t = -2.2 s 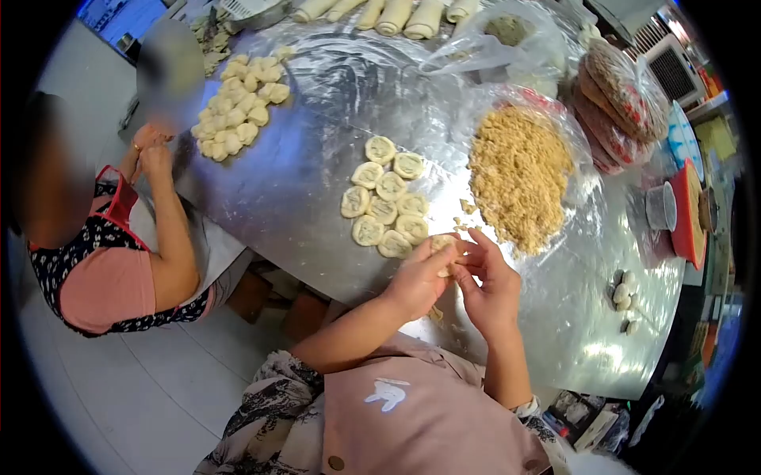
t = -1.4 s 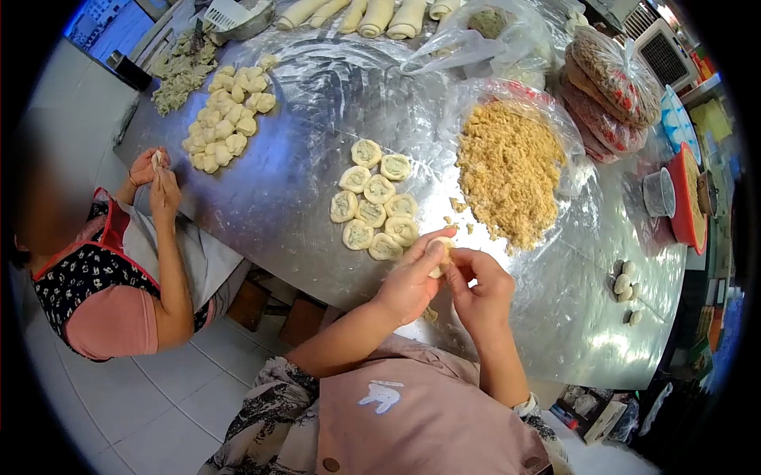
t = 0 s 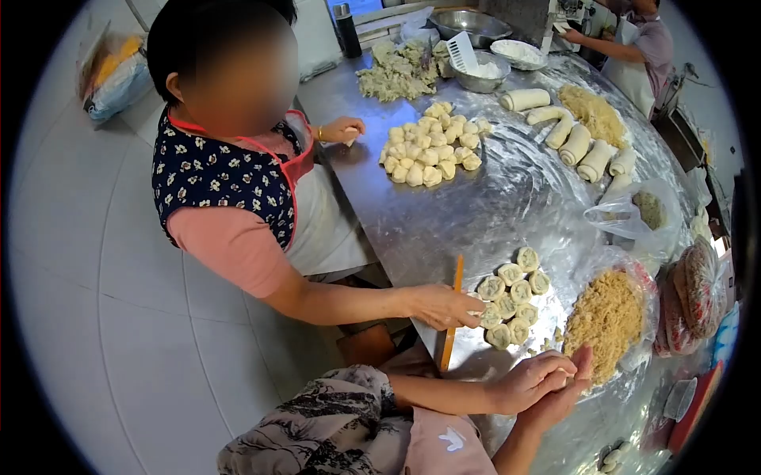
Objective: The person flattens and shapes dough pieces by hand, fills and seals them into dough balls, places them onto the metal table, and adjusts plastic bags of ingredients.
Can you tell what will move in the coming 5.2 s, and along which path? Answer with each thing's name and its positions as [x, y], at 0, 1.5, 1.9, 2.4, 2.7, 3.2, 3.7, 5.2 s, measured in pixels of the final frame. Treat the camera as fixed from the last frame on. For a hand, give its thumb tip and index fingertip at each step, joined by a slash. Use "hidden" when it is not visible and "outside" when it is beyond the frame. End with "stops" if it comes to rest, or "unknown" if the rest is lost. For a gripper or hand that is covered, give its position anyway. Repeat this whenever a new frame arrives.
filled dough piece: [559, 378] [539, 370] [540, 387] [606, 434] [615, 440] [604, 425] [528, 397] [513, 388]
left hand: [563, 376]/[577, 364] [557, 347]/[575, 338] [581, 378]/[579, 378] [570, 396]/[574, 367] [548, 408]/[553, 384] [534, 428]/[564, 398] [522, 403]/[544, 387] [535, 344]/[520, 378]
right hand: [592, 381]/[585, 352] [548, 373]/[538, 362] [558, 387]/[534, 380] [606, 436]/[611, 439] [608, 451]/[619, 454] [598, 432]/[610, 425] [526, 403]/[538, 397] [497, 411]/[502, 409]

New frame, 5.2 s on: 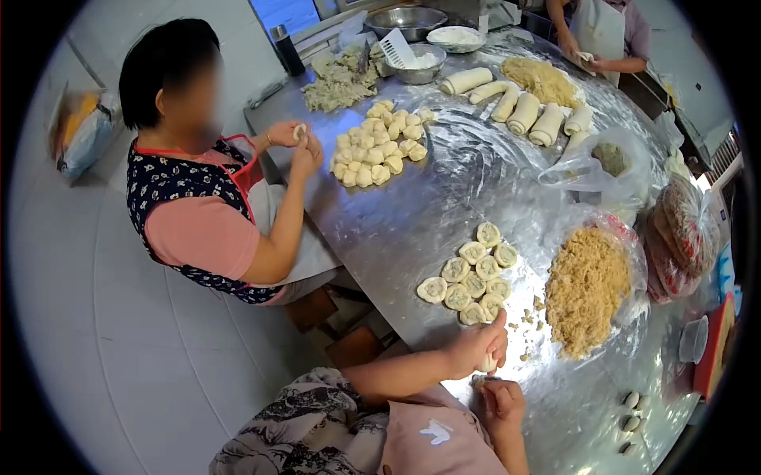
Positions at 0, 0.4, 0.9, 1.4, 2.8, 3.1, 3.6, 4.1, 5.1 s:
filled dough piece: [487, 361] [509, 342] [519, 347] [547, 370] [628, 389] stops
filled dough piece: [472, 313] [472, 313] [472, 313] [472, 313] [492, 354] [508, 359] [516, 348] [520, 334] [526, 326]
left hand: [501, 310]/[492, 349] [516, 332]/[530, 321] [516, 309]/[523, 338] [512, 341]/[519, 319] [505, 344]/[515, 345] [519, 350]/[529, 351] [521, 349]/[529, 341] [527, 319]/[540, 321] [530, 332]/[539, 319]
right hand: [484, 390]/[487, 388] [494, 382]/[498, 368] [510, 350]/[515, 334] [567, 368]/[544, 363] [547, 337]/[549, 335] [543, 338]/[553, 331] [561, 327]/[563, 323] [530, 341]/[539, 328] [531, 349]/[534, 329]

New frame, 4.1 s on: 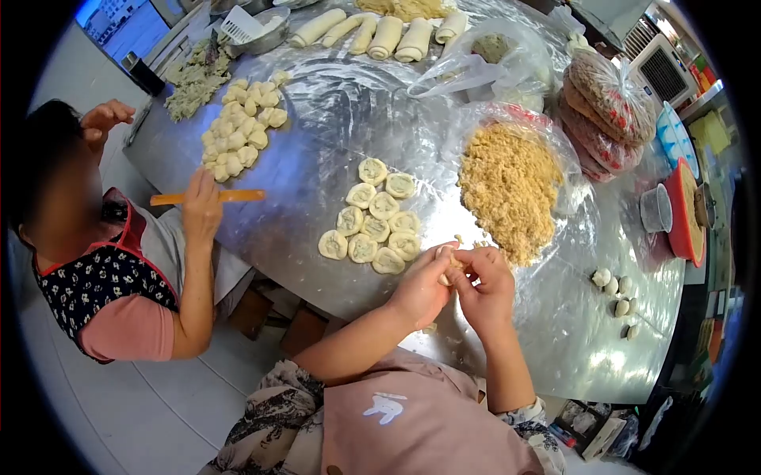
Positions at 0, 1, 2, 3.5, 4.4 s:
left hand: [441, 248]/[460, 244] [450, 261]/[457, 242] [458, 271]/[468, 264] [441, 244]/[455, 237] [459, 276]/[469, 266]
right hand: [453, 271]/[458, 255] [459, 280]/[450, 259] [517, 254]/[519, 252] [459, 264]/[462, 250] [438, 291]/[449, 256]

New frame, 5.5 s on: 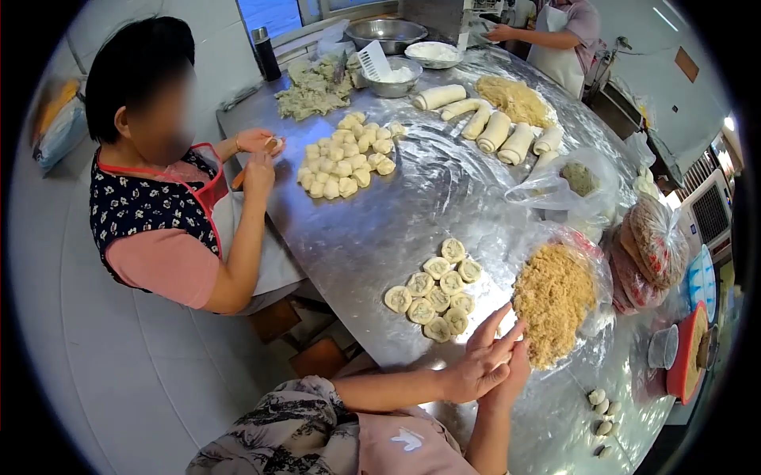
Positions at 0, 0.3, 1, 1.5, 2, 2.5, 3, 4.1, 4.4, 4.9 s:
filled dough piece: hidden hidden [497, 342] [498, 357] [487, 355] [457, 359] hidden [627, 386] stops
filled dough piece: [397, 298] [397, 298] [397, 298] [397, 298] [397, 298] [397, 298] [397, 298] [410, 316] [449, 336] [490, 351]
left hand: [511, 366]/[520, 321] [511, 343]/[520, 334] [495, 315]/[510, 310] [476, 316]/[510, 305] [506, 350]/[521, 349] [507, 333]/[510, 349] [511, 344]/[513, 350] [422, 311]/[427, 306] [459, 327]/[468, 328] [500, 338]/[508, 341]
right hand: [534, 343]/[503, 344] [513, 338]/[526, 317] [502, 349]/[498, 332] [531, 356]/[502, 346] [528, 357]/[494, 344] [520, 350]/[480, 338] [517, 352]/[484, 352] [514, 345]/[523, 339] [525, 358]/[543, 344] [548, 346]/[543, 345]

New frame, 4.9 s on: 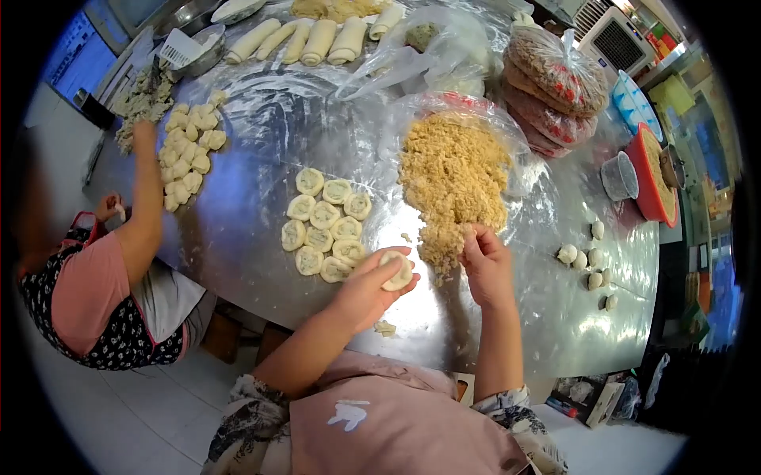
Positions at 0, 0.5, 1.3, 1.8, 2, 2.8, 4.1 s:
filled dough piece: [395, 270] [403, 255] [412, 268] hidden hidden hidden [392, 279]
left hand: [393, 254]/[409, 251] [403, 249]/[416, 238] [411, 261]/[423, 254] [410, 269]/[428, 258] [415, 268]/[430, 259] [388, 294]/[380, 222] [408, 290]/[397, 253]
right hand: [465, 233]/[460, 233] [418, 268]/[425, 249] [388, 296]/[417, 239] [400, 289]/[401, 259] [396, 278]/[399, 261] [437, 252]/[417, 260] [405, 283]/[406, 264]

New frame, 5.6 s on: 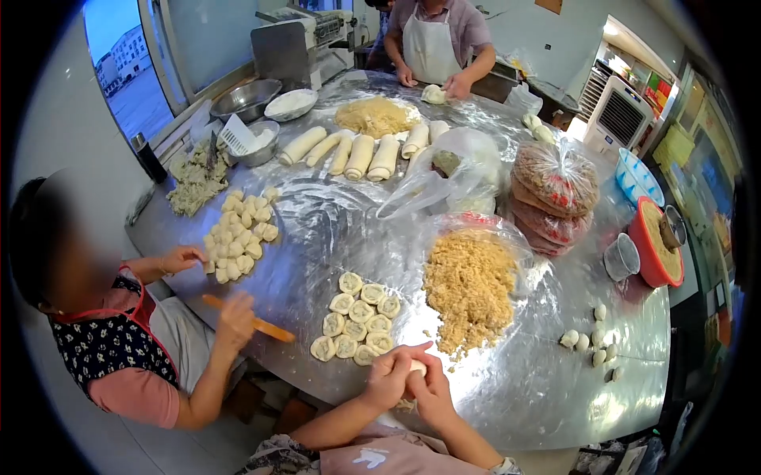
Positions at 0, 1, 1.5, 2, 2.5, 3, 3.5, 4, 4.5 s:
filled dough piece: [416, 369] [418, 380] [507, 365] [566, 346] [565, 356] stops
filled dough piece: [322, 348] [322, 348] [322, 348] [322, 348] [320, 349] [332, 362] [398, 358] [443, 352] [436, 344]
left hand: [405, 350]/[423, 353] [415, 360]/[435, 359] [421, 361]/[437, 369] [333, 339]/[314, 321] [333, 353]/[322, 338] [335, 363]/[332, 351] [399, 357]/[408, 349] [433, 339]/[450, 336] [440, 348]/[441, 333]
right hand: [422, 366]/[410, 360] [425, 373]/[411, 374] [421, 376]/[408, 372] [566, 352]/[548, 343] [430, 354]/[435, 342] [448, 357]/[452, 344] [457, 345]/[463, 334] [454, 349]/[456, 340] [447, 356]/[453, 342]

